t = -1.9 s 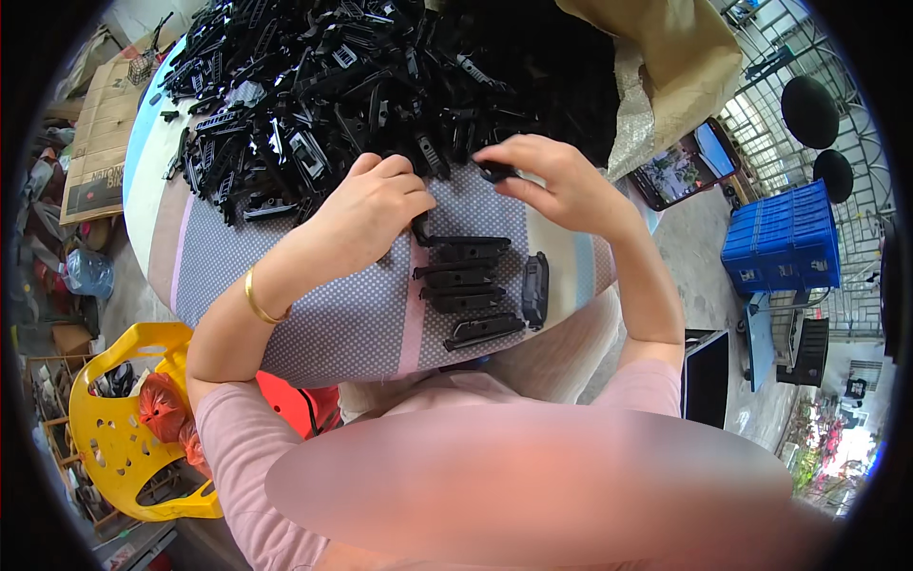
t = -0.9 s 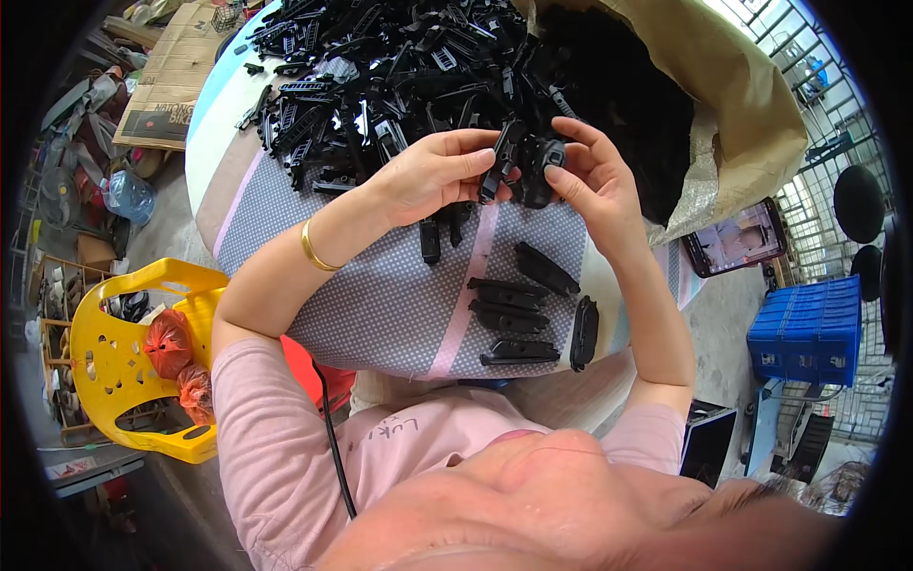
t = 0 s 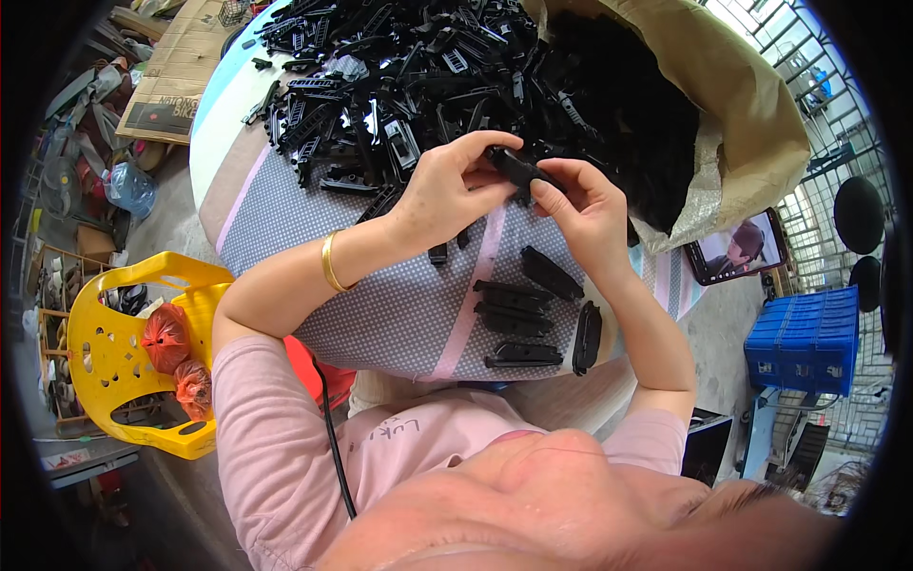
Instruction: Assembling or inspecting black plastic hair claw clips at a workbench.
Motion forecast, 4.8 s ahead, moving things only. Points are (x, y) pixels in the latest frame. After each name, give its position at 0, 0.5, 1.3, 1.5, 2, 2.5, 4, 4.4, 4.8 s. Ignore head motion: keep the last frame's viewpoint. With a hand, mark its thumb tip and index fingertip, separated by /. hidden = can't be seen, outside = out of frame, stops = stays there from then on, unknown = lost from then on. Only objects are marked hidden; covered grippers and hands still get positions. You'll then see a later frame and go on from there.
black plastic clip: (519, 170) (530, 182) (519, 258) stops
black plastic clip: hidden hidden (514, 177) (514, 192) (519, 172) (520, 183) (518, 262) stops
black plastic clip: hidden hidden hidden hidden hidden hidden (547, 153) (524, 151) (518, 173)
left hand: (511, 187)/(518, 144) (511, 192)/(527, 157) (474, 200)/(453, 181) (487, 169)/(466, 154) (500, 184)/(502, 151) (510, 188)/(519, 156) (494, 186)/(492, 160) (518, 176)/(505, 137) (508, 181)/(509, 144)
right hand: (535, 186)/(536, 166) (523, 215)/(535, 164) (517, 197)/(533, 181) (519, 210)/(534, 189) (533, 204)/(535, 165) (519, 214)/(528, 159) (568, 165)/(564, 140) (534, 187)/(544, 154) (527, 198)/(534, 162)

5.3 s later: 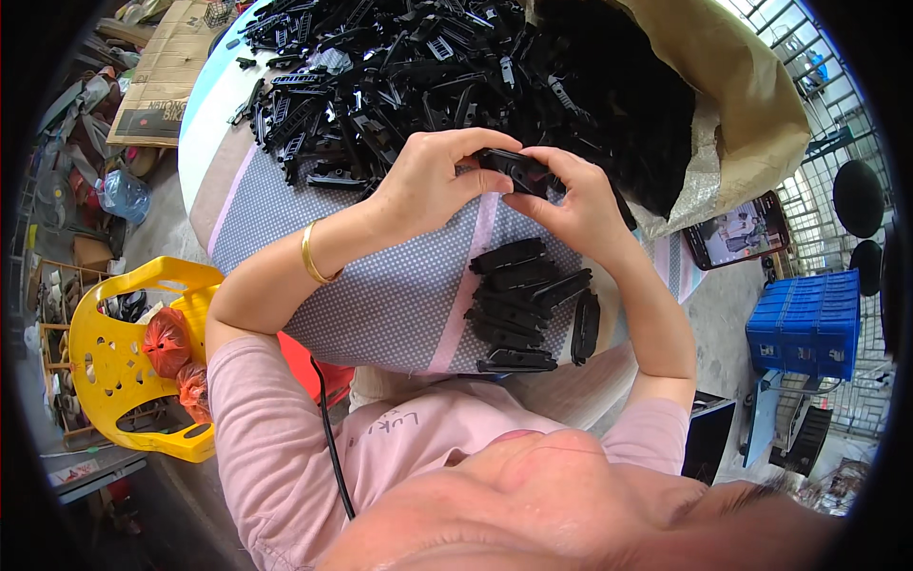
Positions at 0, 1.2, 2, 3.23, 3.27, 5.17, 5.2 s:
black plastic clip: (514, 168) (496, 230) stops
black plastic clip: hidden (540, 152) (494, 158) (520, 260) (526, 267) (521, 257) (521, 257)
left hand: (497, 181)/(511, 146) (486, 146)/(479, 122) (495, 176)/(502, 144) (492, 266)/(516, 232) (489, 273)/(513, 240) (499, 177)/(506, 132) (496, 176)/(504, 130)
right hand: (512, 203)/(519, 153) (542, 171)/(529, 145) (515, 177)/(522, 143) (576, 154)/(569, 130) (576, 158)/(566, 132) (517, 177)/(539, 135) (520, 177)/(548, 126)

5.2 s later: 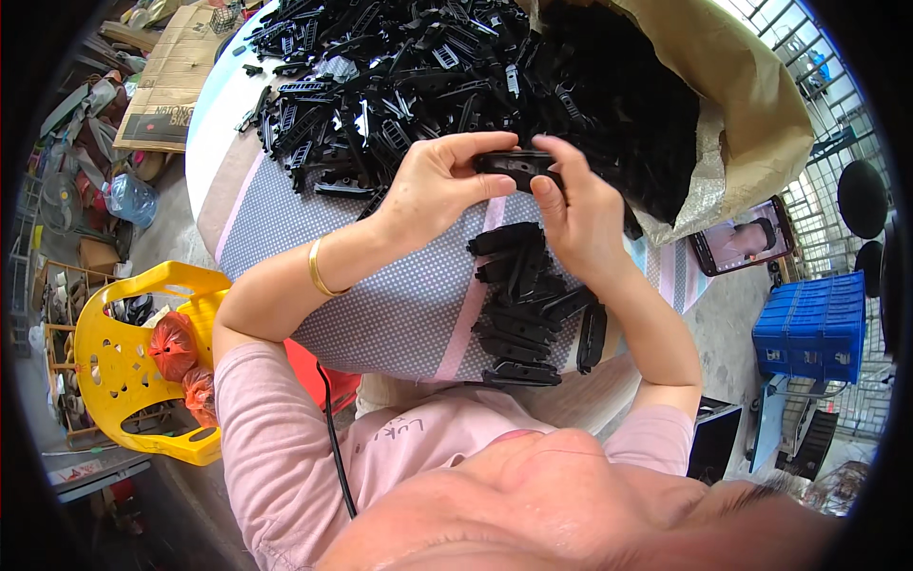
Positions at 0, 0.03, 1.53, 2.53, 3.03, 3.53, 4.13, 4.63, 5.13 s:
black plastic clip: (514, 164) (514, 163) (565, 333) stops
black plastic clip: hidden hidden (531, 169) (514, 181) (524, 194) (546, 324) stops
black plastic clip: hidden hidden hidden hidden hidden (590, 191) (531, 173) (496, 196) (508, 176)
left hand: (506, 185)/(512, 140) (503, 184)/(511, 138) (479, 188)/(481, 159) (498, 191)/(510, 152) (504, 211)/(523, 172) (460, 234)/(482, 193) (415, 170)/(415, 146) (495, 150)/(493, 158) (500, 200)/(507, 159)
right hand: (524, 185)/(545, 144) (527, 186)/(554, 135) (546, 195)/(547, 149) (523, 204)/(528, 158) (535, 218)/(534, 174) (600, 182)/(594, 156) (551, 172)/(537, 154) (516, 210)/(508, 179) (527, 196)/(533, 155)

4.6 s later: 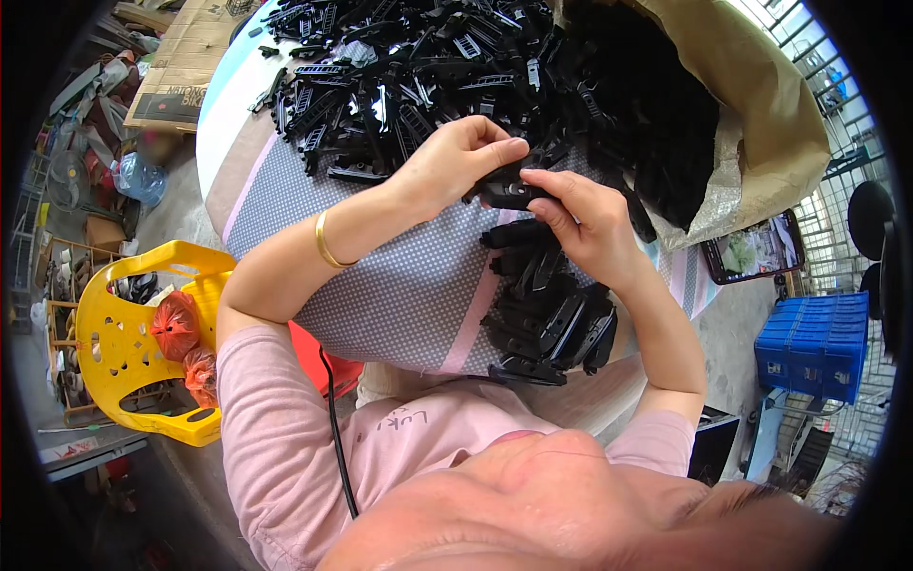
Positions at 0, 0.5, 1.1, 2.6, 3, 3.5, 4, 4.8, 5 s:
black plastic clip: (514, 188) (527, 169) (542, 196) (464, 299) stops
black plastic clip: hidden hidden hidden (510, 192) (519, 180) (519, 182) (537, 201) (461, 292) (461, 292)
left hand: (515, 142)/(512, 151) (517, 193)/(526, 153) (524, 223)/(540, 179) (513, 149)/(518, 172) (514, 204)/(524, 157) (511, 205)/(517, 153) (515, 214)/(528, 179) (492, 131)/(479, 87) (485, 141)/(486, 90)
right hand: (533, 204)/(527, 173) (545, 191)/(554, 150) (562, 214)/(562, 171) (540, 211)/(539, 183) (547, 207)/(546, 172) (541, 213)/(543, 171) (543, 224)/(547, 179) (589, 193)/(586, 168) (578, 183)/(575, 154)

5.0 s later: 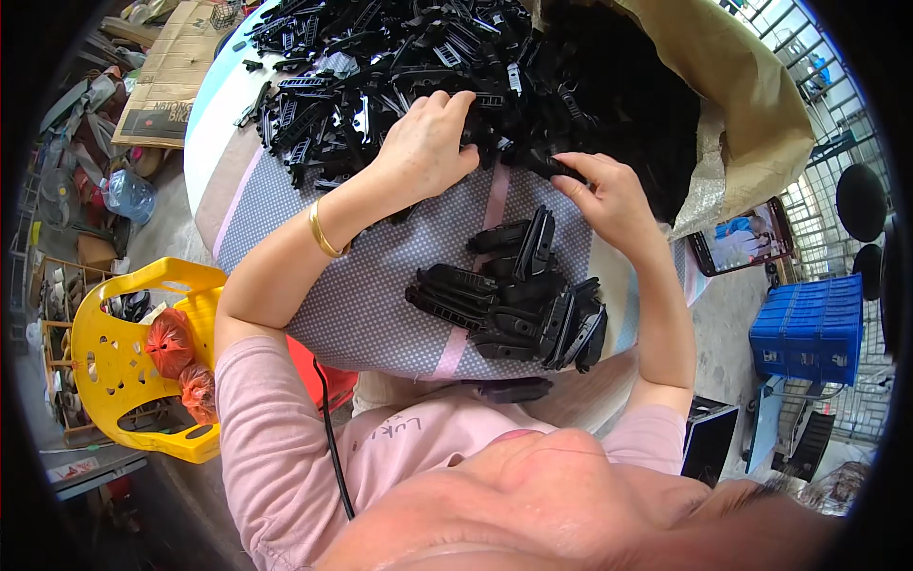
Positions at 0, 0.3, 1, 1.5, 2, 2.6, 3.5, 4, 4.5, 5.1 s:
black plastic clip: (551, 167) (518, 206) (500, 167) (516, 178) (512, 192) (512, 261) stops
short black plastic piece: hidden hidden hidden hidden hidden (544, 167) (289, 199) (265, 206) stops
black plastic clip: hidden hidden hidden hidden hidden (496, 142) (501, 167) (503, 181) (500, 181) (492, 142)
left hand: (466, 147)/(465, 96) (443, 167)/(476, 123) (477, 151)/(483, 133) (501, 184)/(504, 152) (502, 208)/(507, 177) (488, 154)/(502, 134) (533, 242)/(538, 226) (521, 202)/(524, 168) (515, 197)/(507, 158) (495, 162)/(488, 124)
right hand: (560, 184)/(556, 155) (529, 212)/(517, 186) (523, 195)/(518, 165) (519, 197)/(536, 145) (530, 218)/(530, 186) (552, 176)/(550, 154) (301, 208)/(292, 187) (414, 79)/(422, 60) (584, 113)/(587, 97) (516, 164)/(511, 146)

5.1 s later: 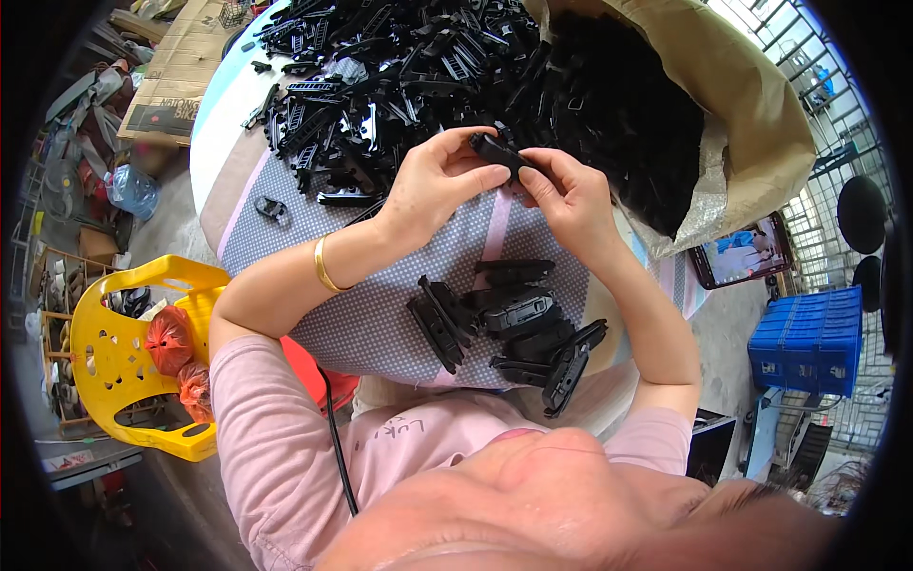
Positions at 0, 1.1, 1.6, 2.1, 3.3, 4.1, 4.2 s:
black plastic clip: (501, 154) (513, 245) stops
black plastic clip: hidden hidden (590, 146) (513, 172) (518, 174) (506, 203) (506, 203)
left hand: (503, 174)/(496, 135) (470, 190)/(441, 163) (459, 167)/(443, 156) (510, 198)/(510, 156) (504, 194)/(518, 159) (476, 137)/(495, 112) (473, 132)/(493, 108)
right hand: (523, 176)/(518, 158) (538, 236)/(541, 221) (570, 163)/(572, 132) (518, 195)/(524, 157) (532, 208)/(534, 177) (544, 172)/(518, 155) (541, 173)/(517, 156)

